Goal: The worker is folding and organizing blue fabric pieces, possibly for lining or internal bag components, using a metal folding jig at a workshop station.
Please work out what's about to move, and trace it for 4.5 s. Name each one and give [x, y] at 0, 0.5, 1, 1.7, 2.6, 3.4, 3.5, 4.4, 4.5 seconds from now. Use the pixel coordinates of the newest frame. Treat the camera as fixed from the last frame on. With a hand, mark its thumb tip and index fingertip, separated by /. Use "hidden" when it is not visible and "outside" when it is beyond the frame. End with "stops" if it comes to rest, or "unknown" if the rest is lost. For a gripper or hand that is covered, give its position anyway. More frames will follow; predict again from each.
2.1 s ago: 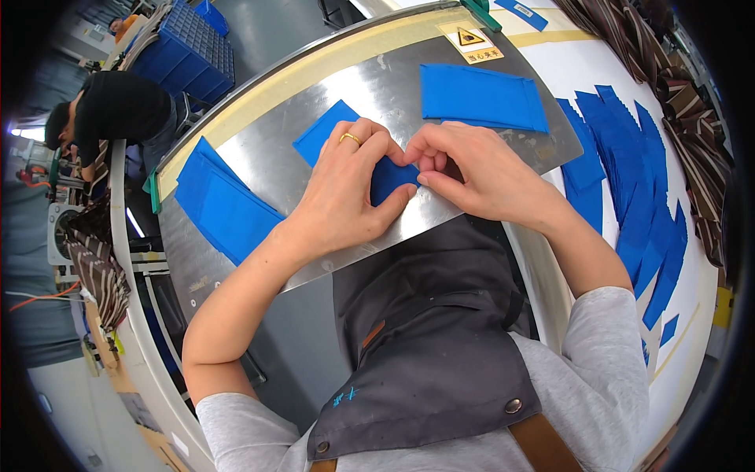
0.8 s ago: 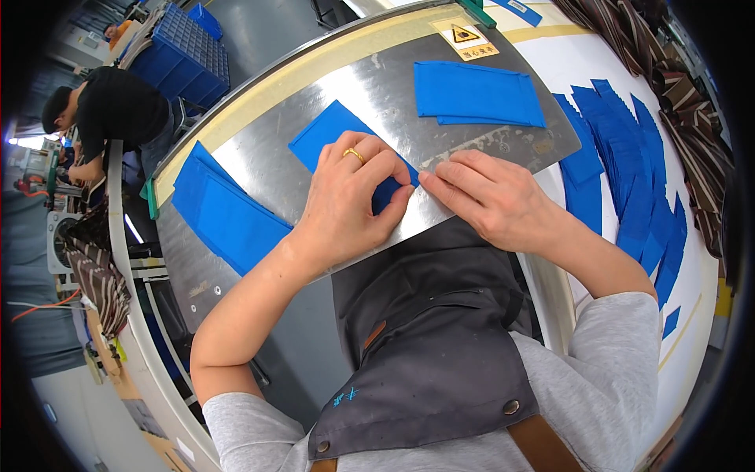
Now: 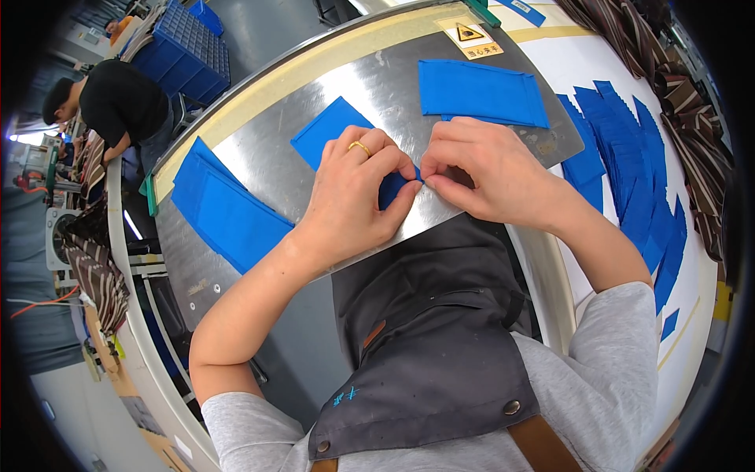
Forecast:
blue fabric pocket with white BIMBA Y LOLA label: [356, 156] [352, 157] [361, 159] [470, 316] [438, 282] [419, 294] [419, 294] [428, 287] [423, 283]
left hand: [407, 187]/[405, 178] [405, 190]/[401, 177] [411, 203]/[402, 178] [414, 271]/[409, 235] [411, 280]/[416, 274] [419, 287]/[407, 279] [417, 287]/[407, 279] [415, 284]/[405, 254] [423, 283]/[419, 250]
right hand: [437, 179]/[441, 173] [434, 174]/[447, 170] [445, 157]/[448, 142] [433, 254]/[418, 204] [425, 273]/[418, 248] [429, 278]/[422, 273] [429, 278]/[422, 273] [424, 284]/[411, 271] [423, 286]/[409, 269]

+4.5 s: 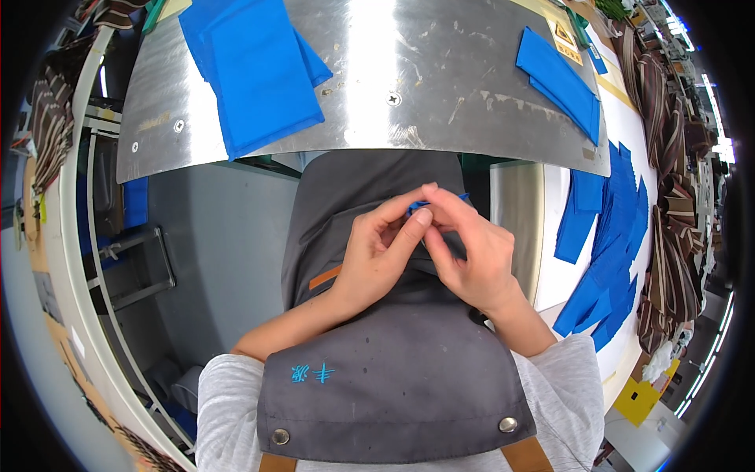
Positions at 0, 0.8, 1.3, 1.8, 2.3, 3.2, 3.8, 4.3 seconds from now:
blue fabric pocket with white BIMBA Y LOLA label: [429, 218] [445, 238] [443, 235] [442, 229] [444, 219] [453, 225] stops
left hand: [429, 217]/[435, 183] [439, 208]/[444, 171] [435, 204]/[445, 179] [439, 195]/[439, 194] [436, 188]/[437, 191] [444, 204]/[450, 194] [444, 206]/[446, 198] [440, 202]/[444, 196]
right hand: [426, 221]/[429, 193] [452, 200]/[456, 191] [449, 197]/[449, 202] [452, 201]/[457, 200] [448, 215]/[456, 188] [456, 202]/[453, 207] [455, 207]/[460, 204] [453, 207]/[458, 202]

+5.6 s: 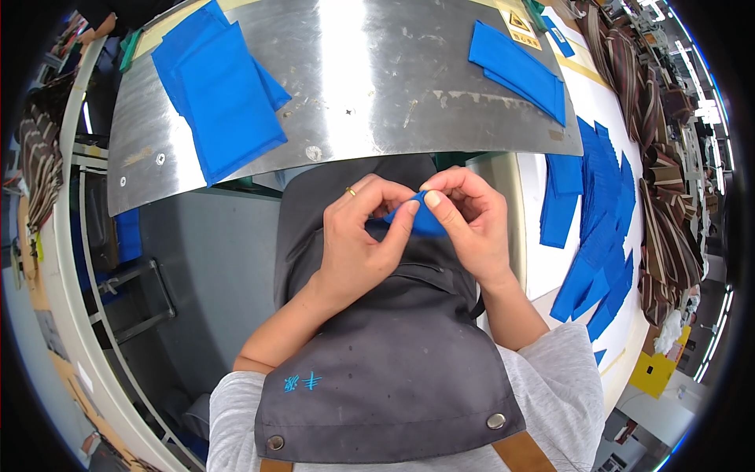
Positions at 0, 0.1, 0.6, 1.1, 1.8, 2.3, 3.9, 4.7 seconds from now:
blue fabric pocket with white BIMBA Y LOLA label: [422, 219] [416, 229] [415, 225] [411, 232] [414, 239] [387, 99] [379, 102] [369, 87]
left hand: [413, 209]/[409, 206] [402, 200]/[403, 197] [407, 196]/[407, 200] [398, 187]/[406, 209] [409, 203]/[407, 201] [372, 128]/[415, 103] [407, 107]/[418, 82] [405, 123]/[416, 91]
right hand: [429, 195]/[430, 191] [426, 204]/[421, 196] [421, 212]/[420, 213] [420, 217]/[423, 220] [423, 215]/[425, 217] [493, 118]/[494, 74] [469, 108]/[457, 90] [451, 117]/[452, 110]

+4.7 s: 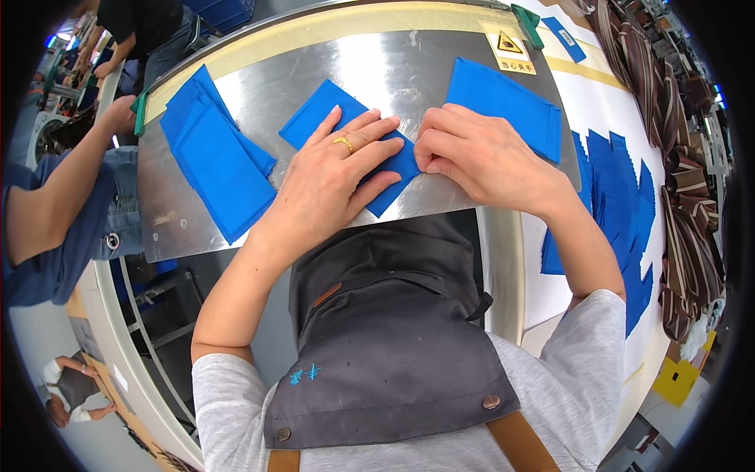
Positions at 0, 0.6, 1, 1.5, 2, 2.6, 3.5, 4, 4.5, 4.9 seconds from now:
blue fabric pocket with white BIMBA Y LOLA label: [352, 146] [357, 146] [356, 140] [356, 142] [358, 143] [357, 143] [353, 143] [356, 147] [355, 147] [358, 161]
left hand: [388, 177]/[396, 144] [396, 176]/[398, 148] [407, 164]/[393, 145] [405, 168]/[396, 148] [396, 177]/[416, 170] [403, 180]/[410, 166] [396, 179]/[417, 168] [395, 182]/[419, 168] [402, 210]/[409, 180] [392, 210]/[400, 185]
right hand: [433, 166]/[432, 161] [436, 162]/[437, 153] [431, 155]/[438, 148] [425, 154]/[427, 136] [429, 135]/[428, 122] [436, 155]/[434, 149] [427, 148]/[434, 137] [444, 147]/[442, 134] [463, 179]/[438, 155] [429, 214]/[428, 171]

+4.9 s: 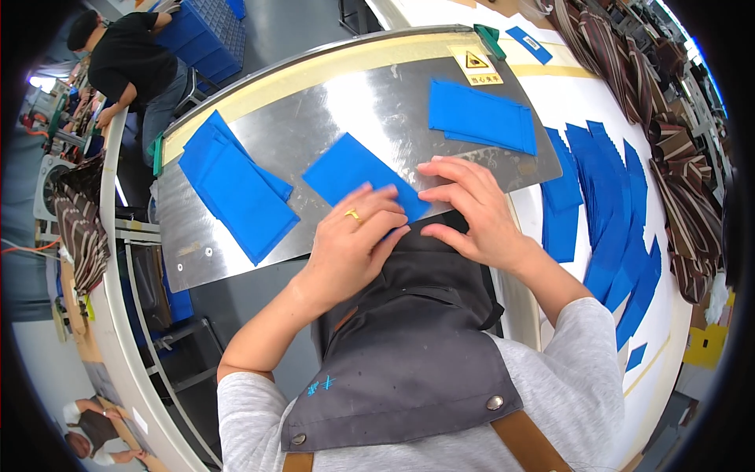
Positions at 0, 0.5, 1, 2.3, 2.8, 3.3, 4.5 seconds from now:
blue fabric pocket with white BIMBA Y LOLA label: [362, 186] [426, 199] [421, 216] [417, 238] [411, 247] [401, 244] [401, 245]
left hand: [397, 226]/[401, 202] [372, 167]/[385, 170] [365, 154]/[389, 181] [392, 215]/[385, 211] [387, 208]/[388, 204] [391, 215]/[391, 211] [419, 247]/[411, 241]
right hand: [430, 225]/[423, 186] [427, 158]/[417, 152] [413, 179]/[411, 175] [415, 208]/[417, 203] [414, 213]/[411, 208] [410, 213]/[404, 206] [427, 229]/[417, 215]

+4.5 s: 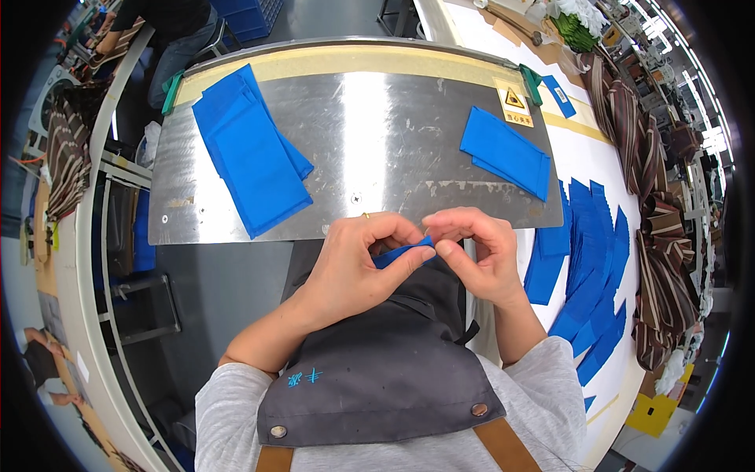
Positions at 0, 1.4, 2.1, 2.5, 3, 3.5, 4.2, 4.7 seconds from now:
blue fabric pocket with white BIMBA Y LOLA label: [407, 251] [410, 249] [416, 261] [413, 251] [418, 257] [581, 146] hidden hidden
plain blue fabric piece: [260, 171] [260, 171] [260, 171] [260, 171] [260, 171] [260, 171] [245, 160] [239, 167]
left hand: [425, 258]/[418, 250] [415, 222]/[413, 222] [395, 193]/[404, 214] [404, 218]/[398, 218] [399, 209]/[397, 227] [366, 188]/[337, 146] [294, 141]/[278, 139] [283, 164]/[253, 165]
right hand: [436, 242]/[431, 226] [427, 230]/[424, 217] [421, 225]/[420, 223] [426, 227]/[428, 224] [429, 227]/[430, 225] [580, 164]/[588, 163] [303, 146]/[282, 130] [295, 167]/[285, 142]

